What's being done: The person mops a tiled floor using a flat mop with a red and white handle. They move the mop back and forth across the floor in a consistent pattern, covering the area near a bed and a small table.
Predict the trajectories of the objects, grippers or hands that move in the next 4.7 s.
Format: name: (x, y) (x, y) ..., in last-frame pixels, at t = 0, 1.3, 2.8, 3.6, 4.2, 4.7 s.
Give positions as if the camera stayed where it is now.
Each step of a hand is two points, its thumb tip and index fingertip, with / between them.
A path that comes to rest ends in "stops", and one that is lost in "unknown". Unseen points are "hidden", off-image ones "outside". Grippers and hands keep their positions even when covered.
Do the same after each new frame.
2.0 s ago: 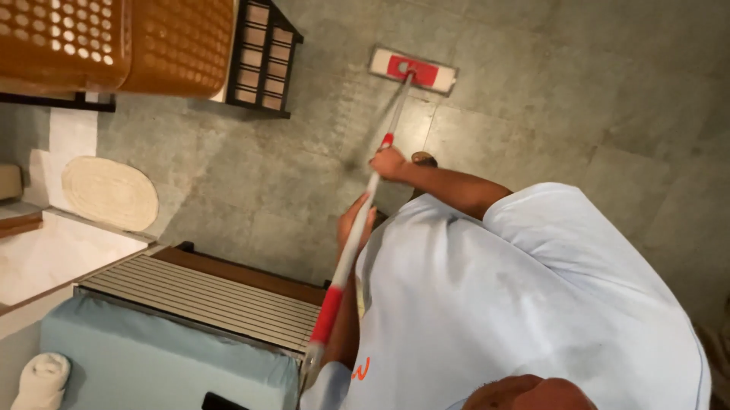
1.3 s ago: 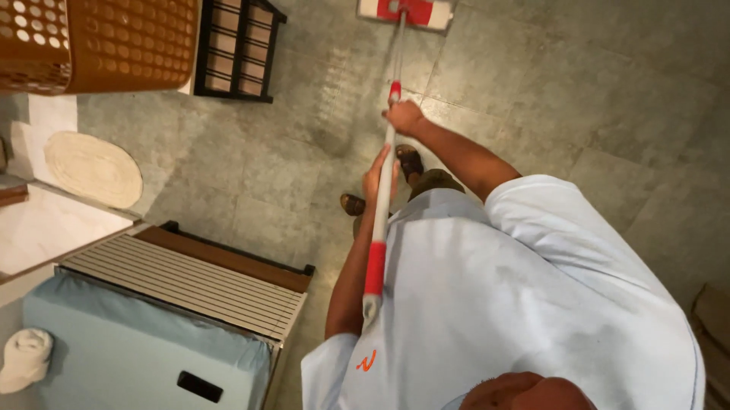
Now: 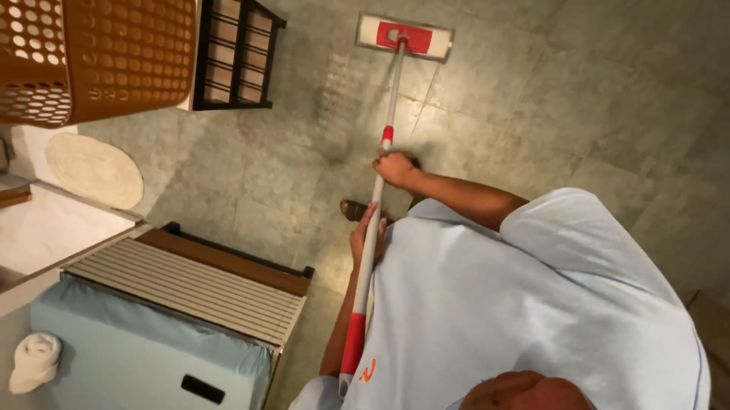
red and white flat mop: (379, 186) (405, 147) (452, 181) (496, 153) (513, 148) (505, 104)
left hand: (384, 221)/(374, 201) (416, 173)/(403, 157) (472, 208)/(458, 192) (527, 177)/(511, 162) (548, 177)/(531, 158) (540, 119)/(524, 106)
right hand: (380, 166)/(378, 166) (408, 122)/(402, 120) (445, 155)/(438, 156) (481, 134)/(480, 137) (495, 132)/(492, 133) (487, 86)/(483, 88)

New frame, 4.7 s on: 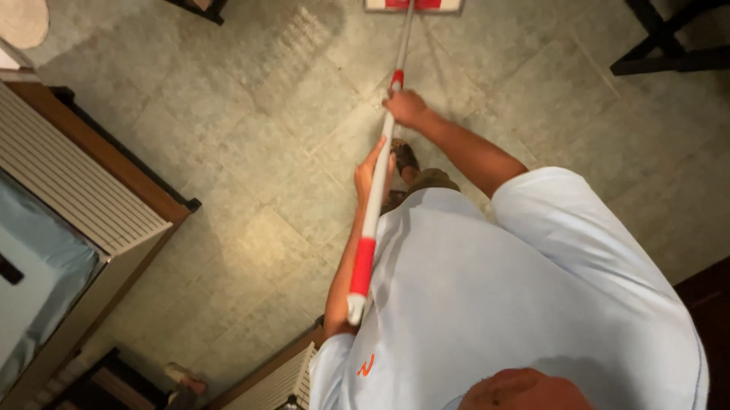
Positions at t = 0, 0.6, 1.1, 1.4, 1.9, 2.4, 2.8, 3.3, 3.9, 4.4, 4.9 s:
red and white flat mop: (388, 129) (395, 143) (419, 210) (428, 177) (458, 174) (467, 131) (468, 175) (454, 146) (433, 157) (405, 251) (406, 208)
left hand: (393, 153)/(385, 135) (399, 168)/(388, 152) (427, 243)/(417, 227) (439, 208)/(427, 193) (479, 205)/(466, 191) (489, 154)/(474, 143) (491, 203)/(476, 189) (472, 173)/(459, 159) (446, 193)/(434, 175) (415, 293)/(403, 281) (418, 243)/(406, 230)
right hand: (390, 108)/(389, 109) (399, 120)/(395, 119) (420, 187)/(416, 187) (425, 153)/(420, 152) (449, 155)/(445, 158) (454, 111)/(451, 115) (454, 153)/(453, 157) (438, 122)/(440, 126) (429, 139)/(420, 134) (408, 233)/(397, 228) (404, 180)/(399, 183)

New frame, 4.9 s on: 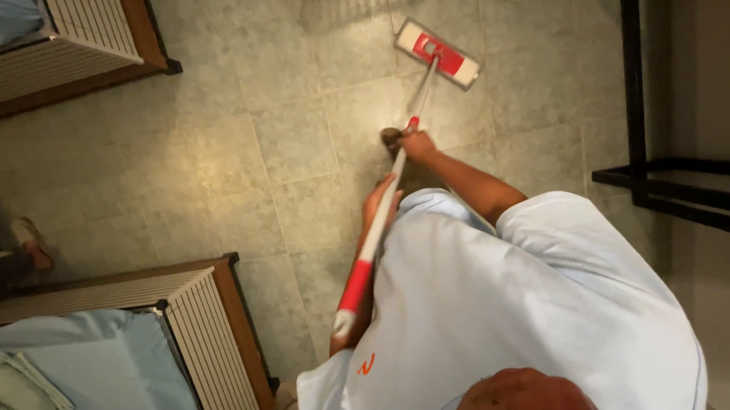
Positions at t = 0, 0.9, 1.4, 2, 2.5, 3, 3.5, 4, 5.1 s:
red and white flat mop: (399, 163) (353, 121) (338, 101) (261, 101) (257, 90) (249, 96) (235, 85) (276, 60) (273, 18)
left hand: (400, 190)/(396, 172) (339, 137)/(334, 122) (319, 116)/(316, 96) (223, 114)/(223, 97) (212, 98)/(216, 80) (209, 110)/(213, 88) (186, 96)/(190, 75) (236, 72)/(244, 51) (243, 28)/(252, 1)
right hand: (406, 145)/(399, 146) (365, 127)/(362, 122) (353, 106)/(351, 100) (281, 110)/(284, 105) (285, 100)/(286, 94) (277, 102)/(276, 97) (265, 93)/(264, 93) (295, 69)/(298, 67) (290, 29)/(300, 11)

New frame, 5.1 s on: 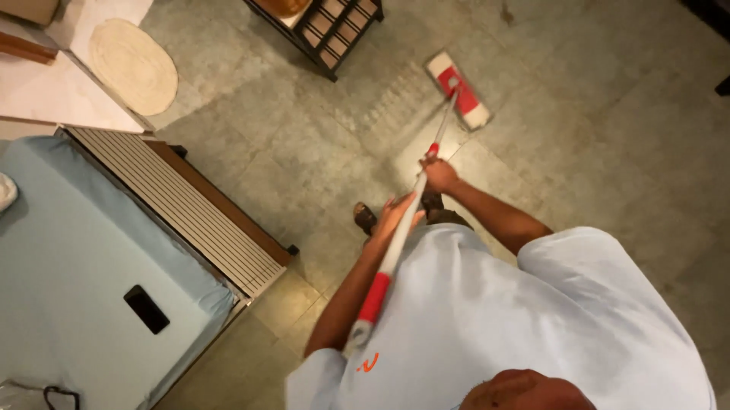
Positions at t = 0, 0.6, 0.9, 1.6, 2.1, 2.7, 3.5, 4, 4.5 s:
red and white flat mop: (420, 184) (398, 178) (365, 200) (376, 182) (374, 192) (350, 207) (357, 203) (377, 202) (376, 204)
left hand: (426, 213)/(418, 189) (397, 195)/(396, 173) (359, 225)/(357, 204) (366, 207)/(368, 202) (366, 217)/(370, 212) (351, 229)/(341, 236) (343, 229)/(350, 221) (377, 224)/(374, 212) (364, 232)/(367, 209)
right hand: (421, 179)/(418, 160) (400, 174)/(398, 160) (374, 199)/(370, 187) (390, 188)/(382, 179) (376, 202)/(375, 191) (347, 217)/(352, 208) (362, 204)/(360, 202) (384, 200)/(378, 196) (382, 204)/(376, 200)

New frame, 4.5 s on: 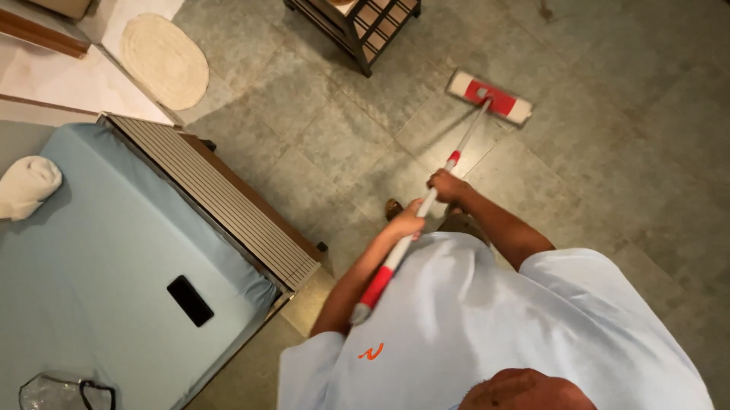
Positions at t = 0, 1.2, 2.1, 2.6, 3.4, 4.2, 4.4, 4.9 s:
red and white flat mop: (432, 195) (436, 208) (458, 211) (473, 204) (463, 176) (462, 157) (450, 167) (450, 164)
left hand: (425, 222)/(425, 199) (447, 217)/(446, 215) (468, 219)/(462, 230) (491, 210)/(487, 218) (453, 214)/(454, 218) (442, 206)/(443, 211) (427, 218)/(426, 224) (426, 213)/(428, 218)
right hand: (435, 196)/(429, 192) (434, 215)/(432, 209) (455, 214)/(453, 211) (469, 204)/(465, 200) (446, 204)/(444, 197) (437, 186)/(443, 185) (422, 197)/(430, 196) (428, 196)/(432, 193)

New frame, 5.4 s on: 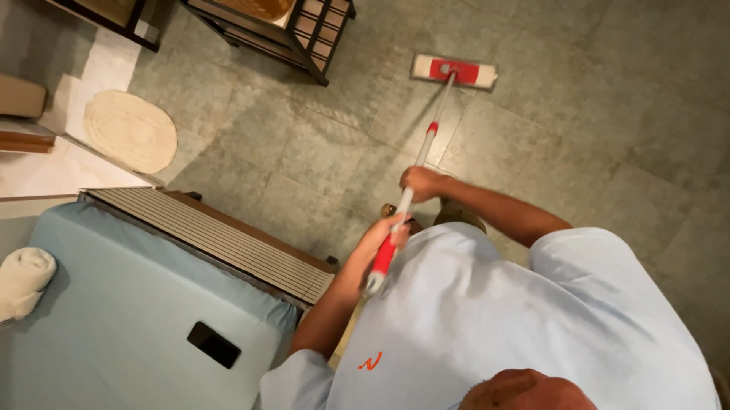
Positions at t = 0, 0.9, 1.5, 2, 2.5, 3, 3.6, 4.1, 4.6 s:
red and white flat mop: (420, 161) (438, 167) (432, 210) (425, 197) (417, 220) (418, 204) (414, 202) (414, 222) (409, 228)
left hand: (407, 214)/(411, 218) (429, 205)/(437, 207) (427, 231)/(429, 221) (413, 214)/(419, 206) (426, 267)/(428, 267) (426, 245)/(415, 256) (420, 241)/(409, 255) (423, 263)/(413, 278) (417, 268)/(406, 284)
right hand: (405, 197)/(410, 195) (423, 208)/(426, 198) (418, 215)/(424, 214) (419, 198)/(420, 196) (410, 219)/(411, 215) (411, 199)/(414, 195) (409, 198)/(415, 194) (404, 218)/(414, 214) (402, 225)/(410, 221)

